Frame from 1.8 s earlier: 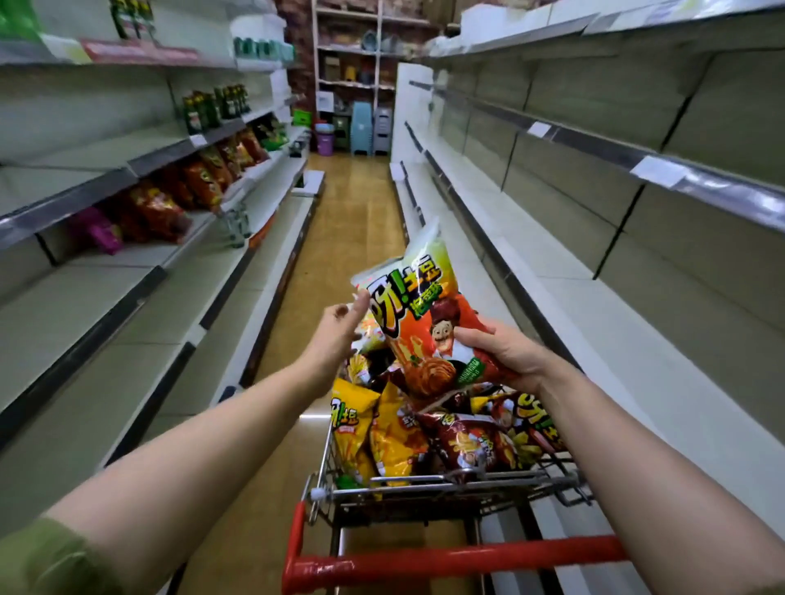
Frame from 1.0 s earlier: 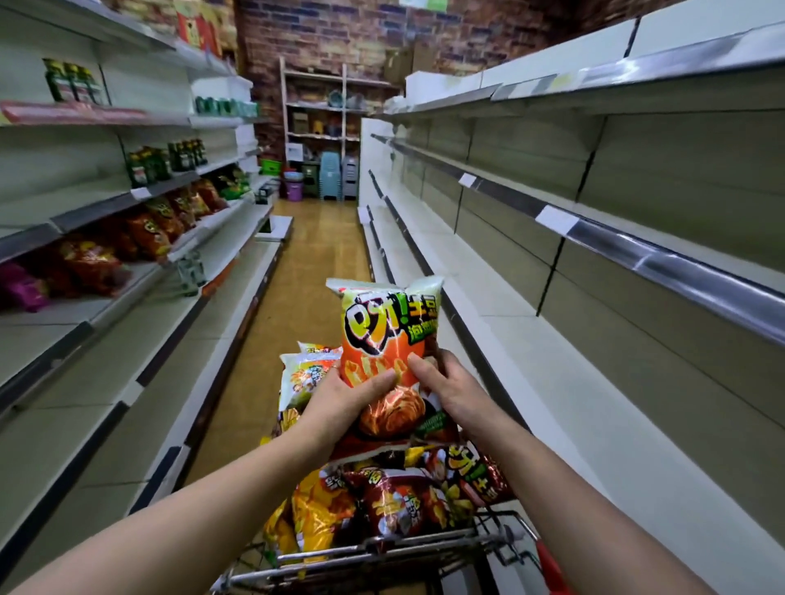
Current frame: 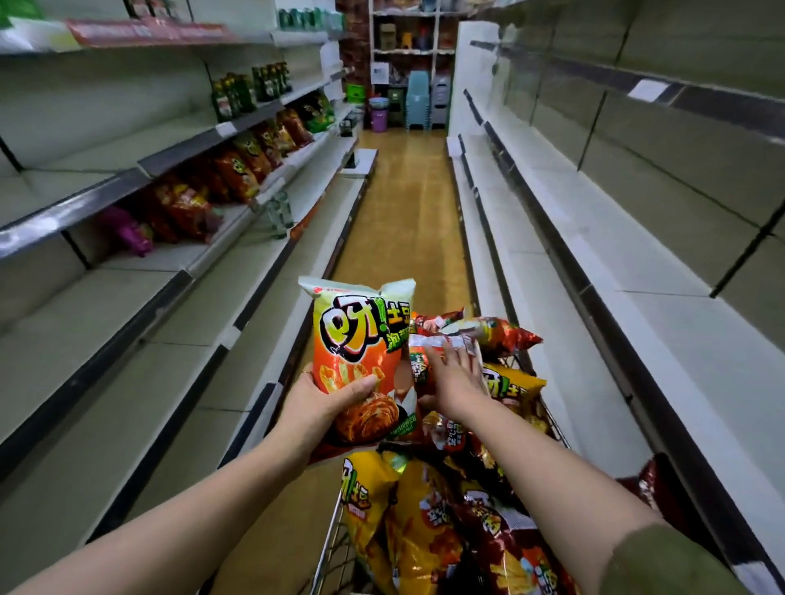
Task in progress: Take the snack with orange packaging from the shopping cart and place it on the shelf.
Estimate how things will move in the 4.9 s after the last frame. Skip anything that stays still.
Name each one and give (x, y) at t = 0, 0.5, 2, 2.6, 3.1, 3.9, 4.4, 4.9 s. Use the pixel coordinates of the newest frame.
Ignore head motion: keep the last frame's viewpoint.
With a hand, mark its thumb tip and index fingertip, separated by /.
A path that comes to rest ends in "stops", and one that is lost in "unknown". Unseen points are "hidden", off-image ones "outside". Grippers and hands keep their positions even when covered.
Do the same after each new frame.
orange snack bag: (359, 366) (355, 373) outside hidden hidden hidden hidden hidden
left hand: (380, 389)/(352, 358) (374, 399)/(340, 374) outside/(640, 453) unknown
right hand: (421, 394)/(426, 341) (436, 383)/(423, 336) unknown

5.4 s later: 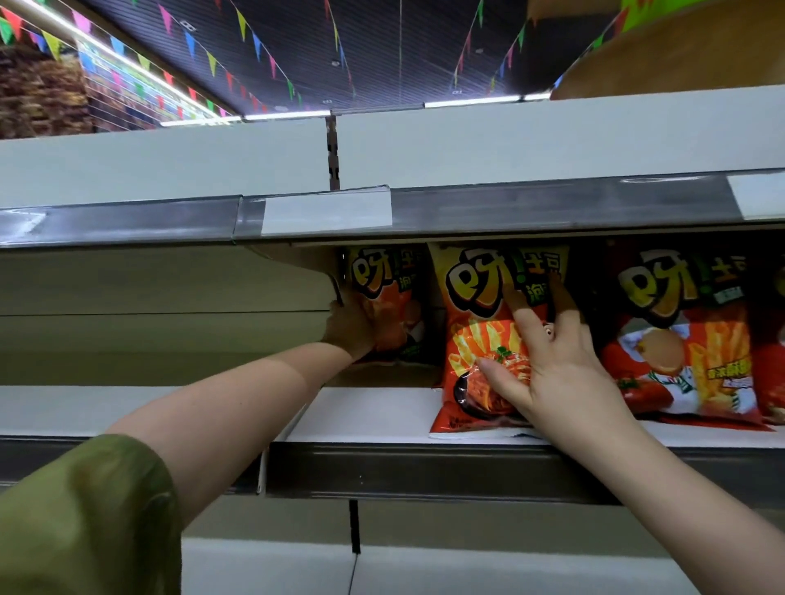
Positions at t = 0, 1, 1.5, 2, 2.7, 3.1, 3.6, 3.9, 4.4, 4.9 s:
orange snack bag: (500, 337) (501, 333) (524, 274) stops
left hand: (398, 314)/(347, 283) (392, 346)/(357, 324) (160, 547)/(110, 461) unknown
right hand: (478, 352)/(506, 297) (484, 351)/(514, 301) (165, 470)/(213, 387) unknown

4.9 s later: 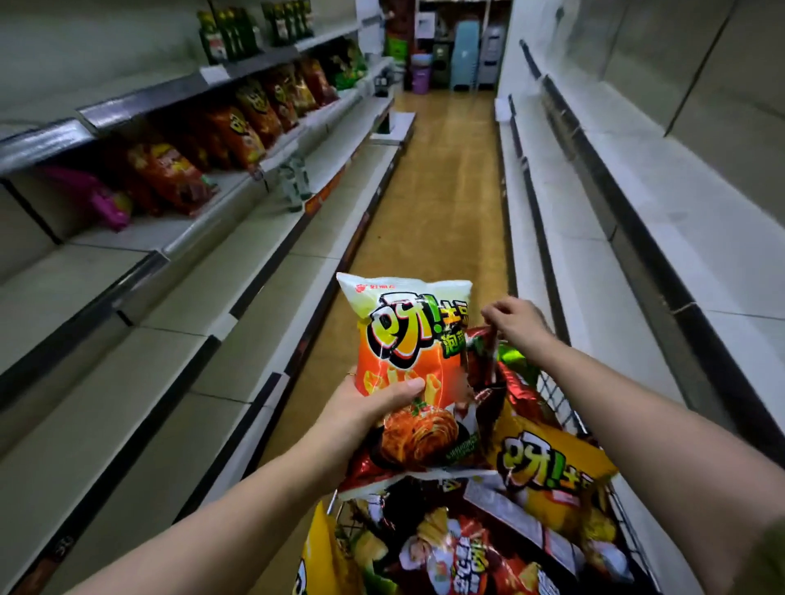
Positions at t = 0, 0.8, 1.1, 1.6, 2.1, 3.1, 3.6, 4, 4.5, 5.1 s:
orange snack bag: (411, 383) (423, 417) (436, 414) outside hidden hidden hidden hidden hidden hidden
orange snack bag: (481, 356) (463, 314) (518, 276) hidden hidden hidden hidden hidden hidden hidden
left hand: (422, 392)/(410, 361) (438, 423)/(404, 389) (462, 444)/(418, 377) unknown
right hand: (480, 310)/(482, 321) (463, 351)/(486, 311) (515, 315)/(556, 256) unknown

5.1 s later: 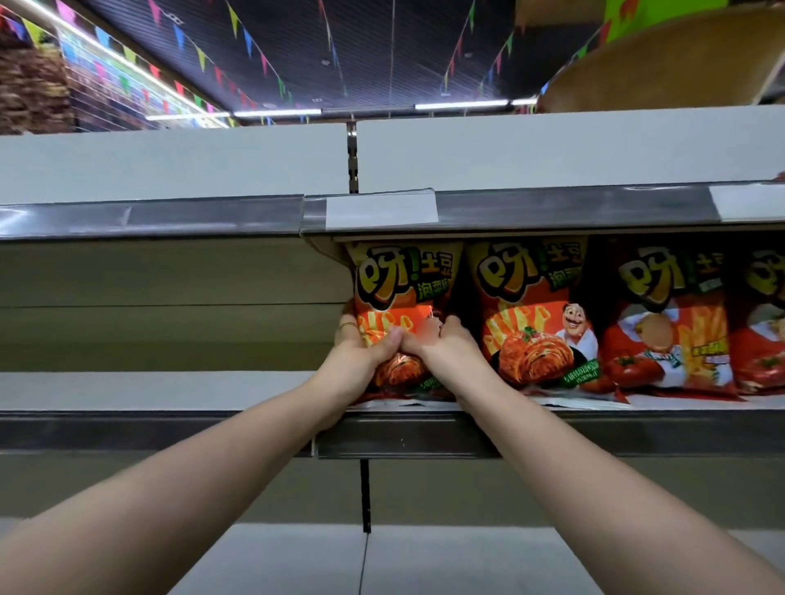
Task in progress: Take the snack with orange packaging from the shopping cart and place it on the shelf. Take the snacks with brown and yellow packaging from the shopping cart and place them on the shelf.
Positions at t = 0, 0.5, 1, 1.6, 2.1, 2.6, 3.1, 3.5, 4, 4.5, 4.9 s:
left hand: (410, 322)/(370, 307) (350, 357)/(311, 349) outside unknown
right hand: (393, 323)/(442, 310) (373, 334)/(414, 278) outside outside outside outside outside outside outside outside outside

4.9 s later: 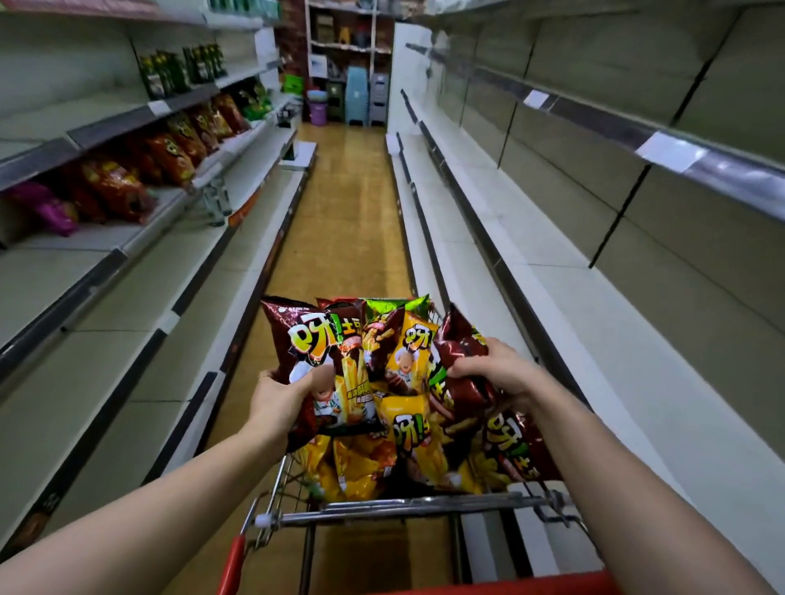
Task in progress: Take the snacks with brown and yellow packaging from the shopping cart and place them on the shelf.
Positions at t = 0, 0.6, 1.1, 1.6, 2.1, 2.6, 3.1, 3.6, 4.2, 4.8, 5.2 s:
brown snack bag: (325, 366) (358, 350) (341, 333) (342, 310) (344, 305) (327, 313) (323, 351) (318, 368) (323, 323) (521, 231) hidden
brown snack bag: (464, 374) (446, 341) (411, 344) (415, 419) (410, 409) (415, 428) (410, 430) (414, 433) (411, 355) outside hidden
left hand: (342, 366)/(306, 368) (372, 368)/(360, 357) (370, 347)/(359, 350) (372, 304)/(326, 335) (369, 313)/(329, 328) (344, 321)/(303, 327) (337, 356)/(299, 357) (331, 372)/(290, 372) (344, 331)/(312, 321) (537, 261)/(497, 230) unknown
right hand: (441, 372)/(455, 354) (509, 318)/(464, 321) (468, 285)/(472, 302) (452, 309)/(436, 329) (445, 326)/(444, 344) (426, 364)/(433, 380) (426, 419)/(422, 420) (395, 420)/(410, 419) (398, 348)/(435, 330) (683, 298)/outside unknown

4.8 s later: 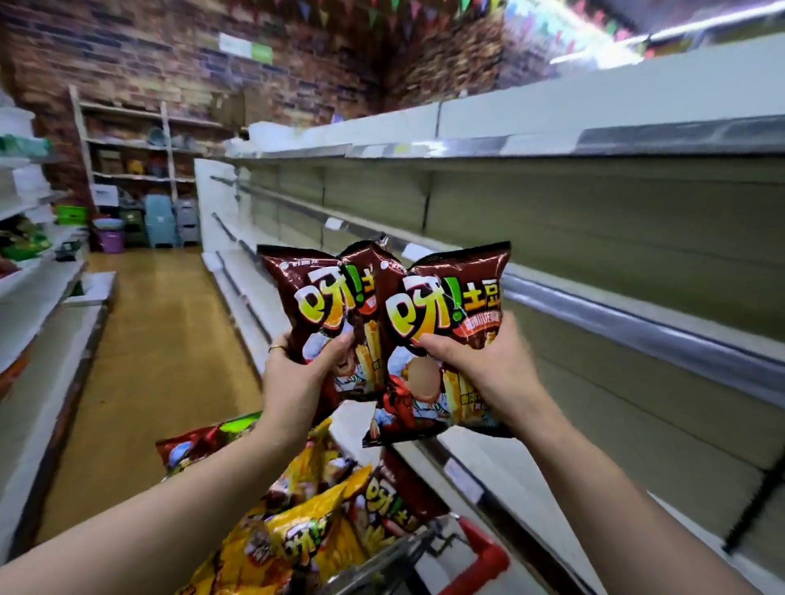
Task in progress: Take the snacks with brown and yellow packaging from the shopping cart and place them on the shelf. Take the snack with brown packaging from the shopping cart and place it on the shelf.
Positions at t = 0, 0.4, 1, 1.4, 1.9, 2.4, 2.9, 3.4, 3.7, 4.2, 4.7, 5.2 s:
brown snack bag: (334, 325) (566, 295) (660, 252) (707, 242) (753, 226) outside hidden hidden hidden hidden hidden hidden
brown snack bag: (442, 343) outside outside outside outside (782, 290) outside outside outside outside hidden hidden
left hand: (350, 340)/(323, 326) (589, 308)/(542, 294) (703, 247)/(679, 266) (732, 251)/(728, 268) unknown
right hand: (415, 340)/(463, 316) (770, 326)/(752, 299) outside outside unknown

